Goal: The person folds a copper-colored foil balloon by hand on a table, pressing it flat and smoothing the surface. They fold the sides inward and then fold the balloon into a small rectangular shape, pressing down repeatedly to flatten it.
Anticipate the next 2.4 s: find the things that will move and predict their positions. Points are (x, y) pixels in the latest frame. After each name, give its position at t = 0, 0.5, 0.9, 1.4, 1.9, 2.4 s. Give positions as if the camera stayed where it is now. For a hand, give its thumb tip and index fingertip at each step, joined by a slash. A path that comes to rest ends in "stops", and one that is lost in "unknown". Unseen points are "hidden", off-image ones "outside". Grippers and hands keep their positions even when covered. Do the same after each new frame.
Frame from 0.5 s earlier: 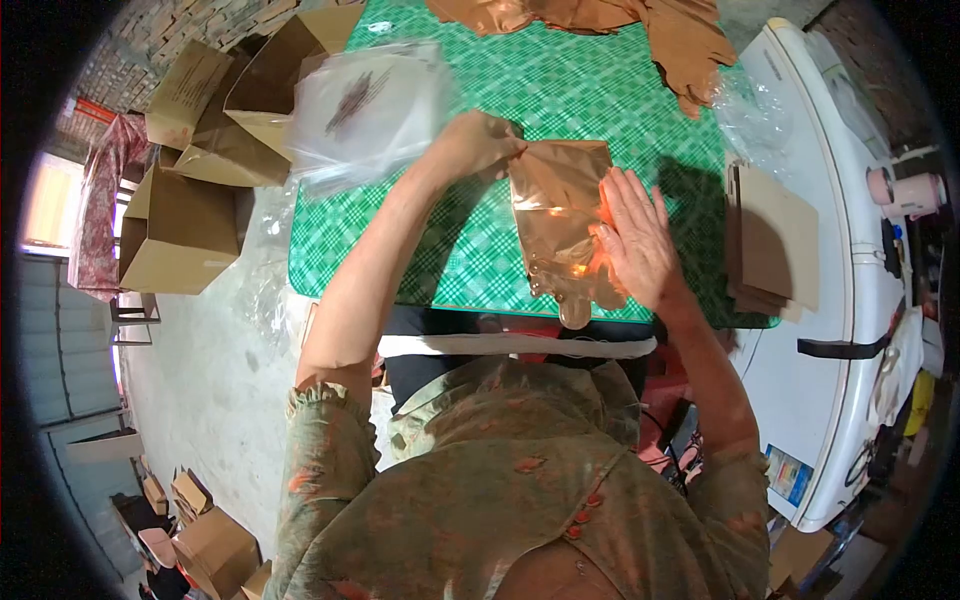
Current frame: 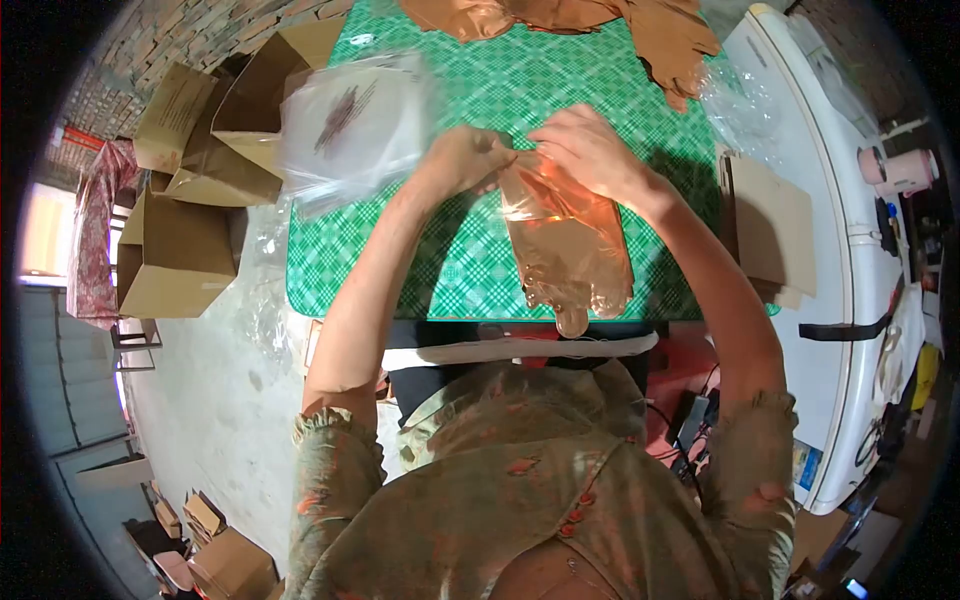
left hand: (512, 151)/(499, 172) (509, 154)/(495, 173) (509, 154)/(496, 172) (516, 163)/(502, 151) (579, 200)/(587, 154) (578, 209)/(585, 164)
right hand: (545, 150)/(538, 141) (543, 153)/(551, 154) (587, 145)/(595, 145) (589, 146)/(596, 140) (588, 148)/(593, 138) (597, 187)/(592, 153)

